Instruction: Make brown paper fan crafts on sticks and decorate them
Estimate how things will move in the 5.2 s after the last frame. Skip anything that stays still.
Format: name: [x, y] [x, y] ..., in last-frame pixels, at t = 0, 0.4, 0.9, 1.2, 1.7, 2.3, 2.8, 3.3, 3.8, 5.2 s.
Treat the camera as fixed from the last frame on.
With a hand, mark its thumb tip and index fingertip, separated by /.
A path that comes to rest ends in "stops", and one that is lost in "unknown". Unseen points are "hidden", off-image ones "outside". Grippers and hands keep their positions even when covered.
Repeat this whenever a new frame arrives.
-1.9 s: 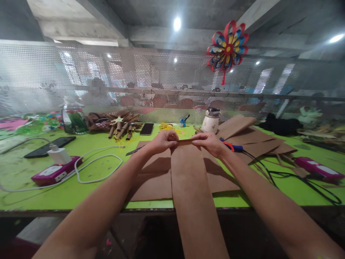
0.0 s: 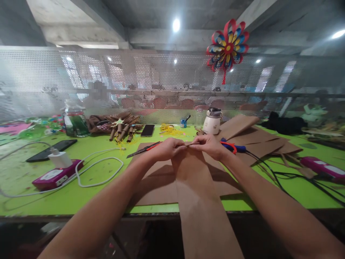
long brown paper strip: [198, 196] [197, 195] [195, 197] [196, 196] [196, 195] [200, 194] [196, 191] [196, 191] [198, 191] [193, 200]
left hand: [186, 148]/[183, 153] [186, 148]/[182, 154] [183, 151]/[178, 157] [182, 151]/[177, 157] [182, 150]/[177, 156] [185, 151]/[180, 158] [183, 148]/[177, 154] [181, 145]/[175, 152] [180, 147]/[176, 153] [185, 158]/[181, 161]
right hand: [192, 148]/[193, 148] [189, 147]/[189, 148] [190, 148]/[189, 149] [192, 147]/[189, 148] [193, 144]/[194, 152] [190, 148]/[190, 151] [194, 144]/[196, 148] [197, 140]/[194, 140] [192, 142]/[194, 145] unknown

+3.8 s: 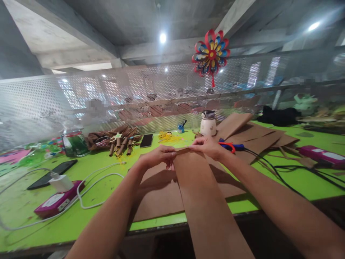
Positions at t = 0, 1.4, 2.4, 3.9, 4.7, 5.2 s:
long brown paper strip: [202, 197] [198, 208] [192, 206] [194, 201] [196, 204] [198, 205]
left hand: [179, 155]/[176, 161] [185, 165]/[182, 168] [183, 158]/[182, 164] [185, 154]/[182, 160] [183, 159]/[179, 164] [184, 162]/[181, 167]

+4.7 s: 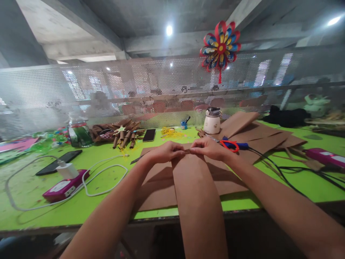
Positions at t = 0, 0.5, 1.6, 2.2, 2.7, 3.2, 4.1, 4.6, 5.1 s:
long brown paper strip: [197, 198] [198, 199] [196, 198] [205, 194] [189, 196] [195, 195] [193, 199] stops
left hand: [185, 154]/[181, 159] [186, 157]/[183, 162] [183, 152]/[175, 157] [187, 155]/[186, 159] [181, 141]/[185, 147] [182, 148]/[181, 147] [186, 152]/[190, 155] [188, 153]/[185, 159] [189, 152]/[183, 158]
right hand: [191, 151]/[193, 154] [189, 155]/[193, 159] [196, 149]/[196, 153] [197, 155]/[188, 152] [189, 152]/[189, 156] [192, 149]/[189, 145] [191, 154]/[186, 150] [192, 156]/[184, 150] [190, 150]/[191, 154]

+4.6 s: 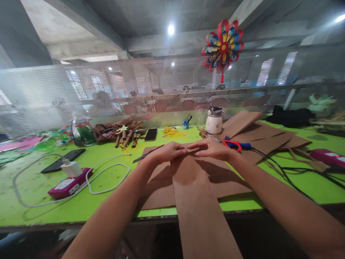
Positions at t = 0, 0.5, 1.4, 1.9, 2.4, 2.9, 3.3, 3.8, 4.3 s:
long brown paper strip: [196, 197] [196, 197] [196, 197] [199, 198] [200, 198] [201, 197] [204, 198] [204, 199] [207, 199]
left hand: [190, 153]/[187, 159] [191, 152]/[185, 158] [189, 152]/[182, 159] [189, 152]/[185, 158] [186, 155]/[180, 161] [188, 156]/[183, 161] [189, 156]/[183, 162] [187, 159]/[184, 163] [188, 155]/[182, 161]
right hand: [194, 156]/[186, 150] [193, 150]/[193, 154] [192, 151]/[193, 155] [192, 150]/[192, 155] [195, 151]/[201, 156] [196, 151]/[201, 156] [193, 154]/[198, 159] [194, 155]/[193, 159] [193, 154]/[199, 159]

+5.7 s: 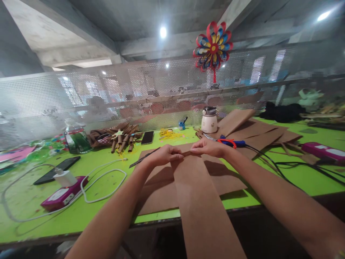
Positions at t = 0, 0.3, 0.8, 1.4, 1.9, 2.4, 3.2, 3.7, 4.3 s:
long brown paper strip: [198, 198] [199, 199] [206, 197] [205, 199] [191, 194] [189, 198] [190, 203] [192, 203] [189, 201]
left hand: [183, 158]/[181, 161] [181, 155]/[177, 160] [185, 155]/[186, 157] [187, 155]/[191, 154] [172, 137]/[180, 145] [180, 153]/[179, 153] [181, 151]/[182, 156] [184, 156]/[183, 162] [184, 154]/[180, 161]
right hand: [191, 152]/[197, 157] [192, 149]/[197, 154] [192, 154]/[185, 150] [194, 150]/[193, 148] [189, 146]/[190, 145] [188, 153]/[186, 152] [187, 154]/[183, 152] [188, 156]/[182, 153] [186, 152]/[188, 156]

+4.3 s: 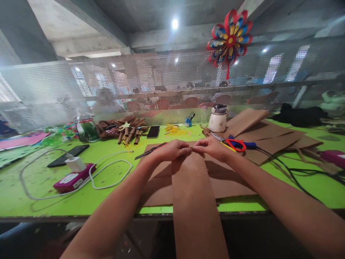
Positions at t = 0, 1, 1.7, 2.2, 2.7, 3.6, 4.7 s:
long brown paper strip: [194, 198] [195, 194] [195, 195] [198, 196] [198, 197] [202, 197] [214, 195]
left hand: [192, 150]/[187, 156] [189, 148]/[189, 150] [188, 151]/[183, 155] [188, 152]/[181, 156] [187, 151]/[180, 157] [187, 149]/[182, 154] [195, 154]/[198, 154]
right hand: [194, 149]/[195, 153] [193, 147]/[191, 149] [191, 149]/[190, 151] [195, 148]/[198, 155] [195, 148]/[198, 154] [195, 146]/[194, 151] [201, 148]/[195, 146]

